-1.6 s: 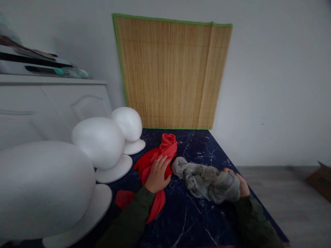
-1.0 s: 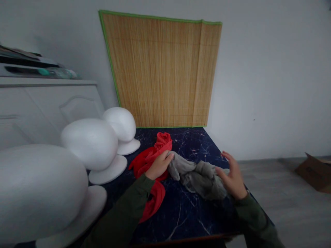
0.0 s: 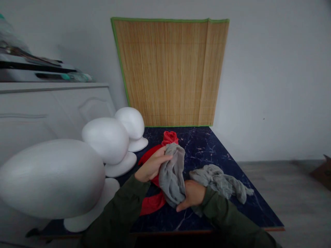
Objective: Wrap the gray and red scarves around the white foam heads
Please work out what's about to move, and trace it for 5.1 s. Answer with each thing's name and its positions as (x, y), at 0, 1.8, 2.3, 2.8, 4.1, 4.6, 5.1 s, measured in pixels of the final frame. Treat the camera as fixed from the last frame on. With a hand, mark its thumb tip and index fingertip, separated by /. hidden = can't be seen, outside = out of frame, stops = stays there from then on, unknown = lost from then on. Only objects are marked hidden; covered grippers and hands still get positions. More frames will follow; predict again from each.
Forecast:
gray scarf: (178, 179) hidden hidden (200, 222) (189, 167) (215, 138) (170, 175)
white foam head: (57, 182) (189, 148) (193, 149) stops
left hand: (172, 156)/(176, 147) (194, 171)/(182, 152) (188, 179)/(176, 160) (183, 214)/(193, 203) (132, 129)/(133, 131) (140, 106)/(145, 105) (162, 185)/(165, 188)

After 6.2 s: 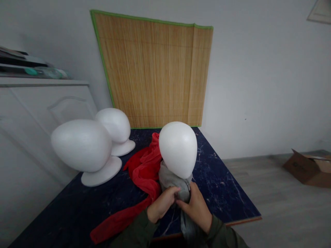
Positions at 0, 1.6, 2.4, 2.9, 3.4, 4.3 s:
gray scarf: (176, 188) (182, 197) (186, 187) (188, 168) (189, 158) (203, 154)
coral red scarf: (147, 176) (147, 176) (147, 176) (147, 176) (149, 158) (176, 168)
deep red scarf: (134, 162) (134, 162) (134, 162) (134, 162) (134, 162) (155, 172)
white foam head: (178, 150) (178, 150) (191, 144) (195, 130) (197, 122) (198, 124)
left hand: (180, 188)/(186, 186) (147, 180)/(151, 169) (173, 164)/(173, 153) (177, 177)/(179, 170) (154, 163)/(150, 157) (163, 165)/(164, 165)
right hand: (182, 200)/(184, 182) (197, 170)/(194, 173) (195, 164)/(191, 164) unknown

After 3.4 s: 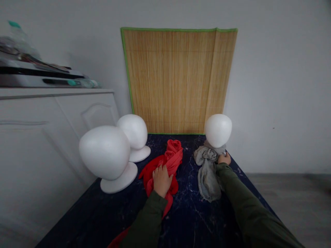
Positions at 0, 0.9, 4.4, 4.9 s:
gray scarf: (208, 171) (230, 171) stops
coral red scarf: (167, 169) (197, 185) hidden hidden
deep red scarf: (148, 171) (173, 186) (156, 208) (156, 208)
white foam head: (107, 155) (107, 155) (194, 172) (195, 173)
left hand: (170, 174)/(167, 166) (181, 178)/(182, 177) (197, 201)/(185, 178) (176, 207)/(169, 190)
right hand: (222, 150)/(224, 149) (207, 178)/(202, 176) unknown

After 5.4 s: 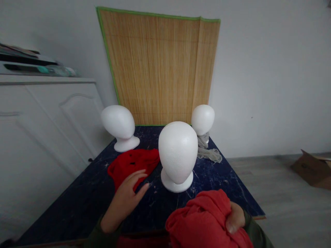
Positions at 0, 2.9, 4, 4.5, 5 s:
coral red scarf: hidden (158, 175) (173, 193) (172, 190) (170, 188)
left hand: (144, 185)/(147, 176) (147, 174)/(152, 166) (176, 186)/(180, 175) (176, 187)/(177, 178) (152, 179)/(153, 171)

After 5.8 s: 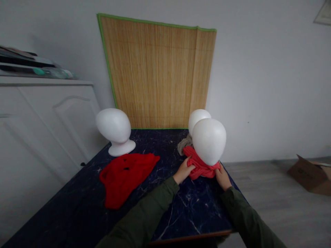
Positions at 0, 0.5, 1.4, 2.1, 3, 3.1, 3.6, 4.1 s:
coral red scarf: (201, 168) (195, 176) stops
deep red scarf: (125, 176) (124, 171) (146, 180) (148, 198) hidden hidden (124, 198) (148, 175)
left hand: (196, 167)/(194, 155) (148, 166)/(144, 158) (172, 201)/(175, 183) (138, 189)/(145, 186) (150, 183)/(165, 161) (158, 188)/(170, 157) (54, 139)/(67, 144) (102, 171)/(112, 169)
right hand: (214, 166)/(213, 160) (220, 170)/(227, 164) (182, 187)/(180, 176) (203, 173)/(199, 169) (198, 111)/(195, 123) (186, 117)/(185, 126) (178, 157)/(168, 150) (175, 120)/(172, 121)

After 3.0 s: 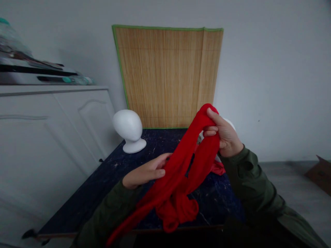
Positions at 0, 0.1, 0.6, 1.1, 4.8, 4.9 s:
deep red scarf: (181, 176) (183, 176) (152, 176) (175, 158) (185, 239) (176, 235)
left hand: (167, 170)/(177, 155) (175, 174)/(182, 151) (90, 134)/(100, 138) (123, 162)/(130, 162) (169, 240)/(176, 229) (156, 241)/(168, 235)
right hand: (208, 108)/(205, 119) (197, 114)/(196, 122) (188, 152)/(179, 146) (185, 118)/(182, 119) unknown

